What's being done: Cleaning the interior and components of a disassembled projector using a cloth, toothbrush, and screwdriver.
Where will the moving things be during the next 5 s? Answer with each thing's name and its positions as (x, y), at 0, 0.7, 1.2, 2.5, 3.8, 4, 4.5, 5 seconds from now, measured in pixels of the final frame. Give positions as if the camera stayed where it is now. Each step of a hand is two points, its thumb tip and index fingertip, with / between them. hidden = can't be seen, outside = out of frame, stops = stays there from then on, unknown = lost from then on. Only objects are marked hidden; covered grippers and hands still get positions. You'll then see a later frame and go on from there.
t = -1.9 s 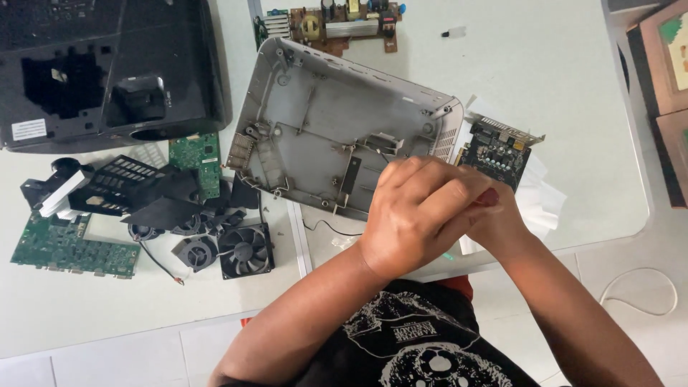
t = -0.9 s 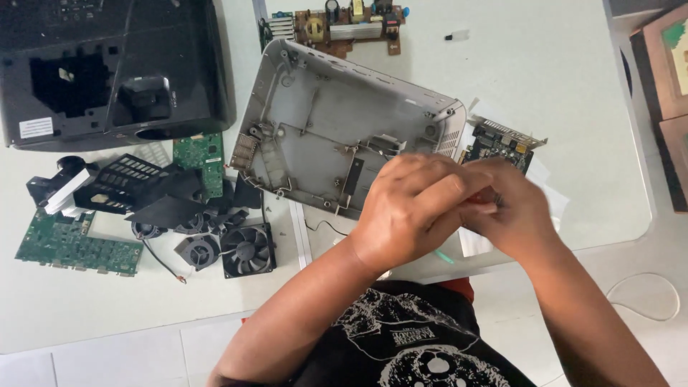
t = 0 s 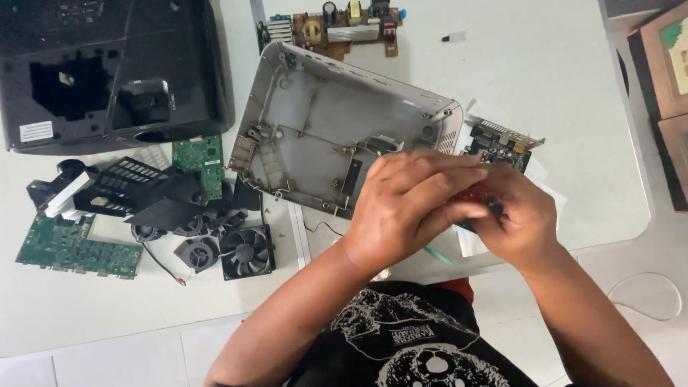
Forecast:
red-handled screwdriver: (475, 196) (468, 190) (456, 195) (460, 184) (477, 182) (482, 184) (463, 199) (473, 201)
left hand: (484, 203)/(478, 171) (444, 186)/(458, 186) (427, 186)/(430, 178) (439, 184)/(445, 180) (440, 178)/(444, 178) (444, 180)/(444, 177) (434, 186)/(433, 178) (432, 187)/(429, 183)
right hand: (468, 194)/(468, 176) (527, 205)/(503, 180) (505, 194)/(483, 178) (455, 187)/(466, 168) (448, 183)/(458, 168) (454, 176)/(467, 166) (449, 202)/(435, 166) (460, 208)/(438, 171)

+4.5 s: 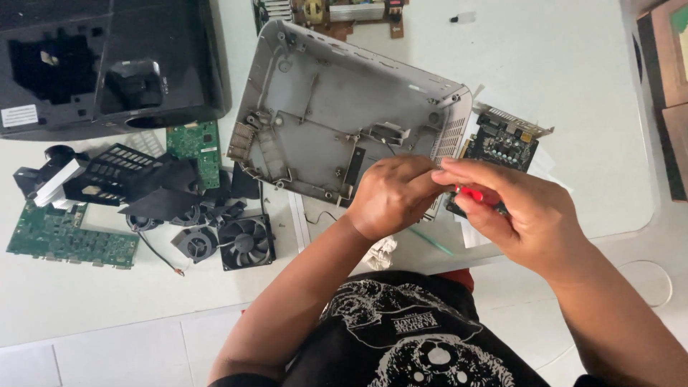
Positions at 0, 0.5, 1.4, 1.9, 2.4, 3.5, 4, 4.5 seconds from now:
red-handled screwdriver: (474, 196) (485, 197) (481, 196) (468, 197) (458, 197) stops
mint green toothbrush: (431, 241) (431, 241) (431, 241) (431, 241) (422, 227) (439, 210) (437, 215) (435, 200)
left hand: (443, 180)/(441, 172) (441, 181)/(438, 177) (304, 219)/(302, 213) (312, 222)/(304, 214) (365, 248)/(362, 222) (374, 247)/(372, 212) (378, 248)/(373, 212) (342, 231)/(342, 206)
right hand: (461, 199)/(448, 161) (474, 206)/(450, 167) (465, 188)/(465, 186) (430, 208)/(441, 207) (442, 244)/(443, 235) (466, 220)/(457, 207) (465, 221)/(457, 208) (466, 214)/(451, 203)

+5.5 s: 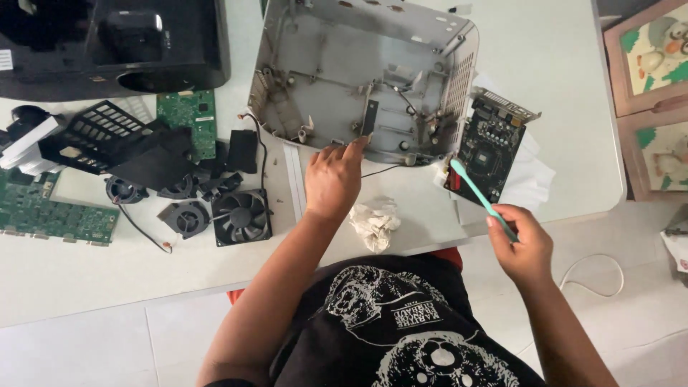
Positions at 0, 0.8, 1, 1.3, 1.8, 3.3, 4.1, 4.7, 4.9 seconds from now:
mint green toothbrush: (483, 200) (453, 197) (462, 190) (464, 188) (461, 190) (473, 191) (488, 153) (473, 152) (481, 152)
thin black wire: (380, 171) hidden hidden hidden hidden (400, 171) (396, 175) stops
left hand: (358, 153)/(360, 140) (400, 161)/(392, 162) (403, 161)/(393, 165) (408, 152)/(401, 155) (409, 149)/(402, 150) (379, 178)/(376, 174) (368, 195)/(365, 192) (357, 194)/(357, 191) (358, 195)/(357, 192)
right hand: (491, 217)/(496, 206) (469, 209)/(468, 205) (481, 204)/(477, 199) (478, 201)/(477, 194) (475, 203)/(475, 194) (480, 209)/(480, 199) (512, 169)/(505, 155) (502, 165)/(495, 152) (509, 169)/(502, 155)

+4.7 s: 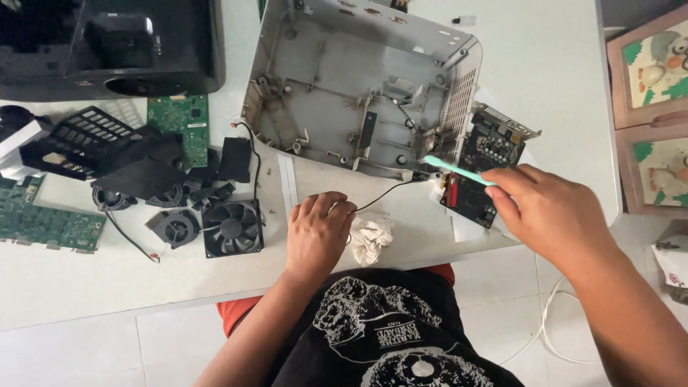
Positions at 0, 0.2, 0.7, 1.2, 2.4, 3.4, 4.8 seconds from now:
mint green toothbrush: (470, 175) (478, 175) (474, 172) (480, 173) (466, 177) (459, 123) (421, 114)
left hand: (350, 211)/(350, 208) (351, 212)/(350, 209) (351, 209)/(350, 206) (351, 208)/(350, 206) (350, 209)/(350, 207) (349, 208)/(348, 205) (349, 206)/(351, 185)
right hand: (498, 190)/(492, 176) (505, 193)/(498, 179) (502, 188)/(494, 176) (506, 185)/(498, 177) (493, 193)/(484, 179) (486, 128)/(476, 118) (440, 124)/(436, 114)

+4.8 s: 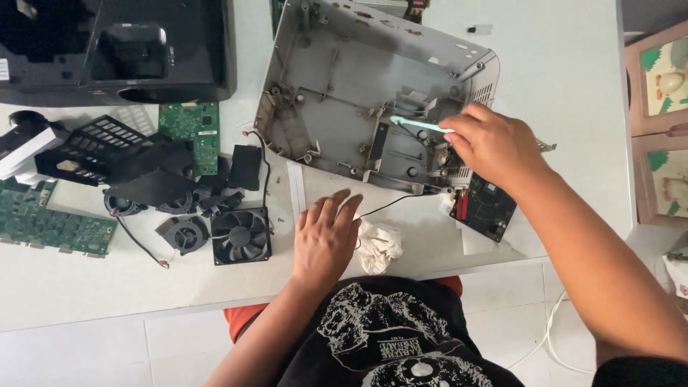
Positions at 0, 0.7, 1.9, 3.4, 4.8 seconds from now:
mint green toothbrush: (432, 127) (447, 136) (455, 132) (446, 137) (455, 129)
thin black wire: (391, 202) (409, 202) stops
left hand: (358, 219)/(360, 199) (386, 226)/(395, 186) (391, 219)/(399, 187) stops
right hand: (451, 138)/(448, 128) (465, 146)/(463, 138) (474, 146)/(474, 141) (459, 151)/(466, 154) (473, 153)/(477, 153)

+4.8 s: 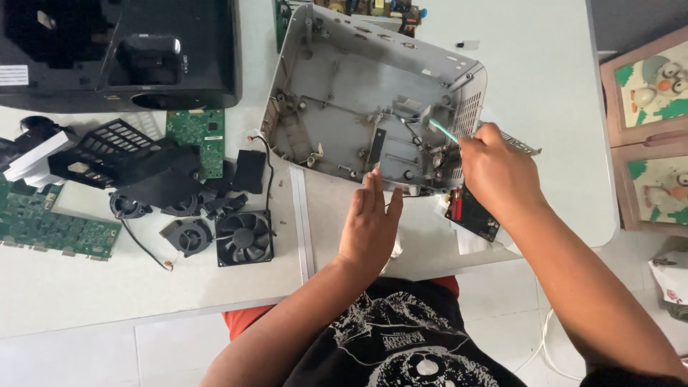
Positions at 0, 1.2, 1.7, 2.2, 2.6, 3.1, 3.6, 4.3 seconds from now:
mint green toothbrush: (450, 135) (465, 124) (462, 129) (454, 128) (460, 132) (457, 122) (451, 87) (443, 97)
left hand: (390, 219)/(398, 192) (390, 222)/(398, 188) (390, 222)/(397, 189) (391, 217)/(399, 192) (390, 214)/(399, 190) (386, 179)/(385, 177) (398, 179)/(397, 159) (323, 194)/(310, 153)
right hand: (467, 157)/(471, 157) (490, 132)/(477, 130) (487, 136)/(475, 134) (470, 148)/(467, 144) (473, 153)/(473, 145) (466, 139)/(466, 134) (462, 104)/(463, 100) (457, 112)/(454, 108)

